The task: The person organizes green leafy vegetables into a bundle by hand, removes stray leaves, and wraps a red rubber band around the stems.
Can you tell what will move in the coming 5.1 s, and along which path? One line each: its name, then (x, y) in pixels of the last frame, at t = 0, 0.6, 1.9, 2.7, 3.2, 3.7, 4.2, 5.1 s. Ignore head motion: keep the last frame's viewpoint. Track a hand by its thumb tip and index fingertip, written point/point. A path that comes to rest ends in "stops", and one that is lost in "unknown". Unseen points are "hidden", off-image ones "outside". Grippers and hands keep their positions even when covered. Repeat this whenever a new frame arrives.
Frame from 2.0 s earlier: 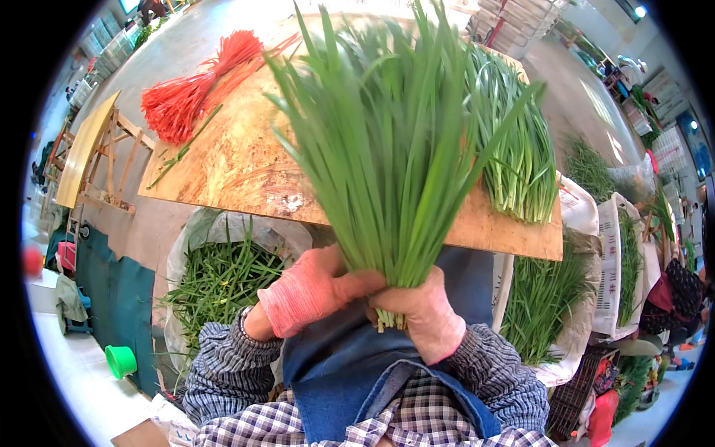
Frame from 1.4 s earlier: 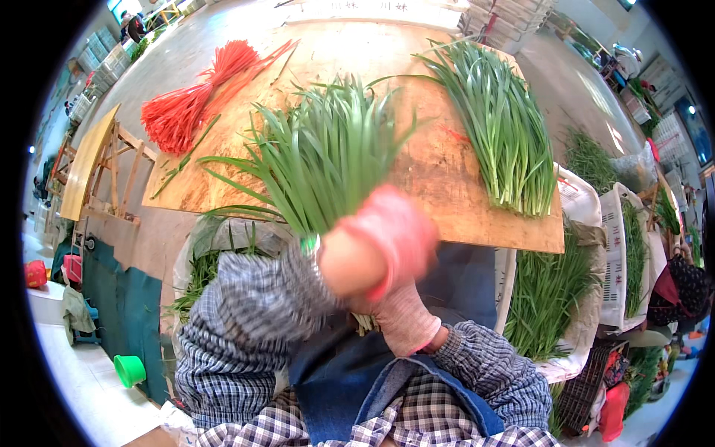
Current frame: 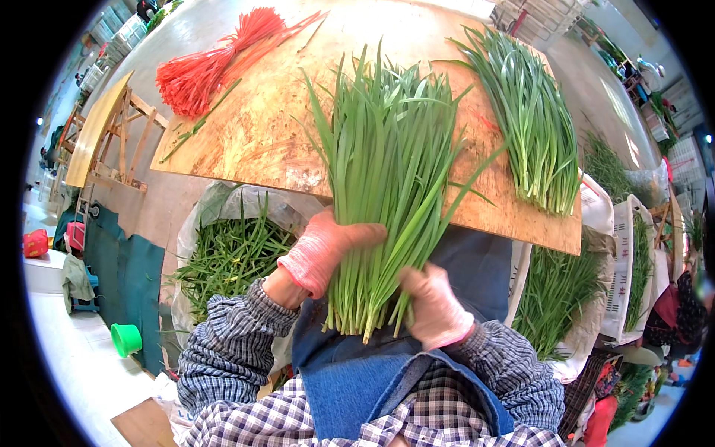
bunch of green garlic chives: (385, 190) (379, 200) (460, 64) (559, 132) (543, 138) (536, 129) (530, 131) (534, 149)
left hand: (381, 231)/(378, 215) (377, 227)/(378, 213) (461, 144)/(444, 97) (588, 120)/(558, 135) (548, 101)/(526, 104) (527, 94)/(513, 101) (491, 114)/(483, 123) (493, 291)/(500, 290)
right hand: (403, 267)/(385, 249) (419, 272)/(409, 275) (458, 106)/(464, 79) (575, 105)/(567, 117) (565, 115)/(575, 123) (531, 131)/(555, 132) (560, 113)/(572, 115) (506, 353)/(517, 356)

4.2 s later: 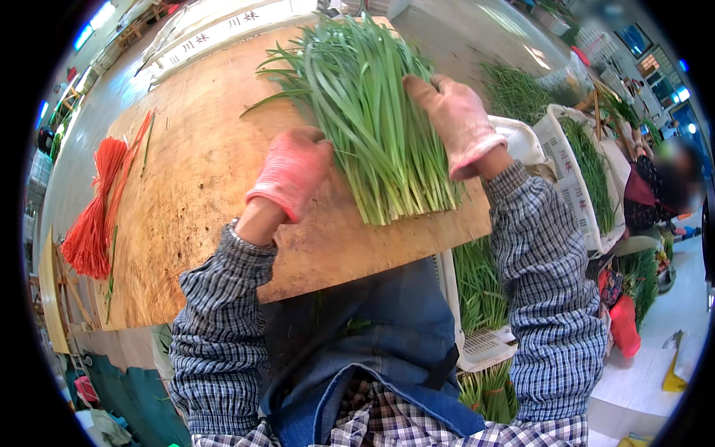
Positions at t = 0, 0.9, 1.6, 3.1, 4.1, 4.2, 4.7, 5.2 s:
bunch of green garlic chives: hidden (510, 279) (509, 276) (509, 265) (497, 254) (502, 251) (576, 259) (231, 299)
left hand: (323, 141)/(325, 151) (411, 316)/(420, 310) (413, 299)/(419, 297) (498, 273)/(476, 288) (499, 274)/(490, 279) (502, 281)/(492, 287) (523, 349)/(520, 294) (280, 381)/(274, 352)
right hand: (403, 92)/(428, 79) (488, 324)/(501, 319) (485, 318)/(496, 315) (502, 294)/(498, 291) (511, 266)/(488, 273) (511, 266)/(490, 274) (559, 323)/(540, 296) (259, 365)/(264, 331)

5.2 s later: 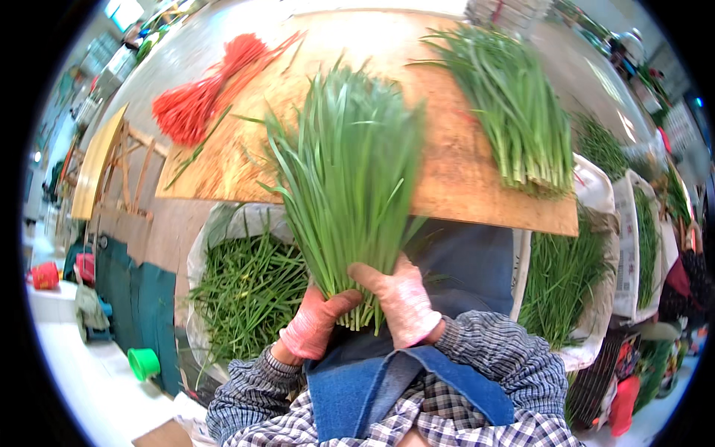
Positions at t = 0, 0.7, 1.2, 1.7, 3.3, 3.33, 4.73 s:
bunch of green garlic chives: (352, 196) (361, 195) (320, 32) outside (309, 31) (303, 31) (300, 132)
left hand: (359, 297)/(358, 270) (316, 210)/(338, 201) (330, 71)/(324, 41) (341, 33)/(342, 0) (222, 181)/(220, 162) (225, 189)/(223, 170) (250, 235)/(221, 216)
right hand: (352, 268)/(364, 242) (403, 203)/(390, 201) (348, 44)/(327, 42) (341, 21)/(336, 4) outside outside (318, 14)/(335, 18)

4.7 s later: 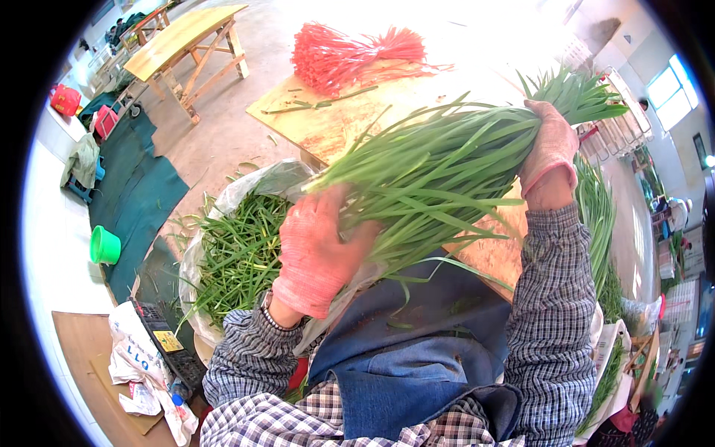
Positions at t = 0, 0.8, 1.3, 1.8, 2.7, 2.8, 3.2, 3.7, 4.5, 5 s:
bunch of green garlic chives: (447, 165) (469, 180) (469, 190) (470, 196) (477, 199) (474, 200) (478, 204) (484, 211) (495, 222) (503, 227)
left hand: (367, 226)/(351, 191) (418, 202)/(417, 184) (391, 235)/(413, 203) (384, 229)/(407, 208) (404, 239)/(410, 226) (381, 249)/(388, 238) (360, 249)/(363, 227) (281, 257)/(288, 248) (281, 276)/(280, 268) (410, 250)/(409, 237)
right hand: (532, 97)/(532, 104) (540, 118)/(540, 125) (539, 126)/(537, 131) (540, 134)/(538, 137) (554, 144)/(551, 146) (553, 145)/(550, 148) (561, 149)/(557, 150) (574, 159)/(563, 159) (585, 171)/(577, 170) (593, 179)/(583, 180)

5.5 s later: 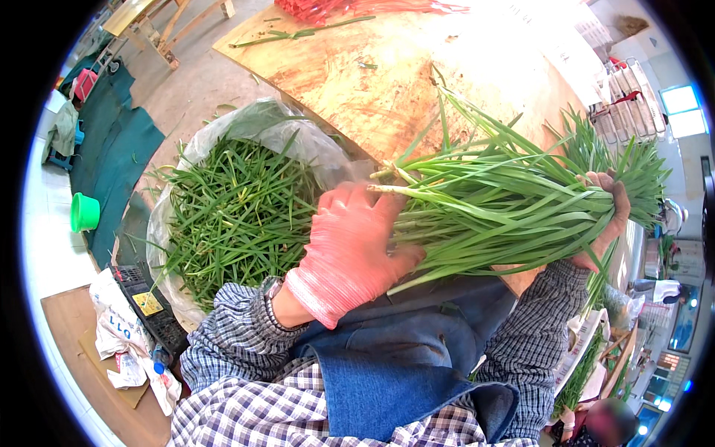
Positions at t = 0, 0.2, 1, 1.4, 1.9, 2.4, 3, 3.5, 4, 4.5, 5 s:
bunch of green garlic chives: (508, 212) (508, 214) (515, 218) (515, 219) (512, 236) (518, 245) (512, 241) (500, 233) (512, 236) (514, 238) (512, 232)
few loose chive leaves: hidden hidden hidden hidden (452, 169) (452, 169) (363, 158) (221, 209) hidden hidden hidden
left hand: (408, 247)/(398, 195) (428, 261)/(414, 191) (450, 225)/(440, 157) (447, 219)/(438, 161) (256, 281)/(268, 260) (441, 223)/(424, 196) (396, 184)/(412, 185) (277, 248)/(280, 258) (299, 248)/(317, 212) (389, 263)/(410, 243) (240, 270)/(236, 246)
right hand: (618, 185)/(609, 171) (620, 190)/(611, 173) (628, 199)/(619, 174) (630, 202)/(620, 179) (620, 204)/(616, 200) (635, 213)/(634, 193) (635, 204)/(633, 186) (629, 197)/(624, 183) (629, 196)/(623, 186) (629, 199)/(620, 194) (631, 198)/(620, 198)

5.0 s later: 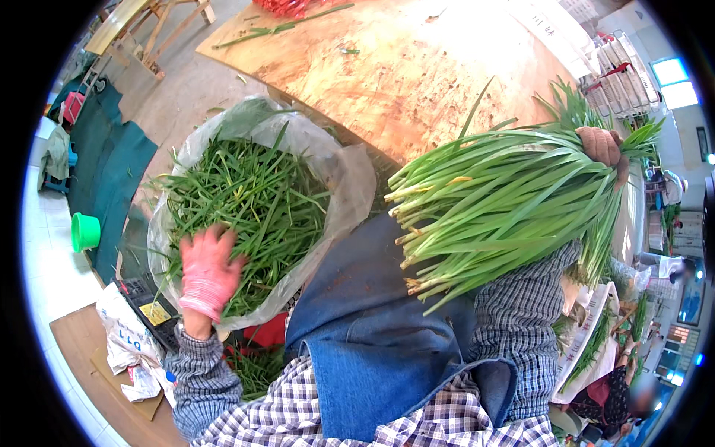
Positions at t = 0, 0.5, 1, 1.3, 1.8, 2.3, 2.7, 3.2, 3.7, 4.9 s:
bunch of green garlic chives: (508, 203) (511, 205) (511, 201) (509, 209) (511, 212) (511, 214) (516, 212) (509, 217) (528, 228) (530, 222)
left hand: (238, 268)/(232, 244) (396, 275)/(420, 255) (414, 261)/(446, 244) (283, 243)/(299, 213) (408, 213)/(436, 174) (290, 204)/(301, 183) (424, 223)/(422, 204) (316, 222)/(311, 214) (385, 235)/(402, 226) (470, 208)/(460, 163)
right hand: (625, 159)/(614, 160) (620, 160)/(609, 161) (616, 161)/(607, 153) (624, 167)/(615, 160) (624, 168)/(615, 162) (628, 173)/(621, 170) (631, 177)/(623, 180) (637, 189)/(633, 173) (652, 203)/(648, 188) (657, 215)/(649, 199)

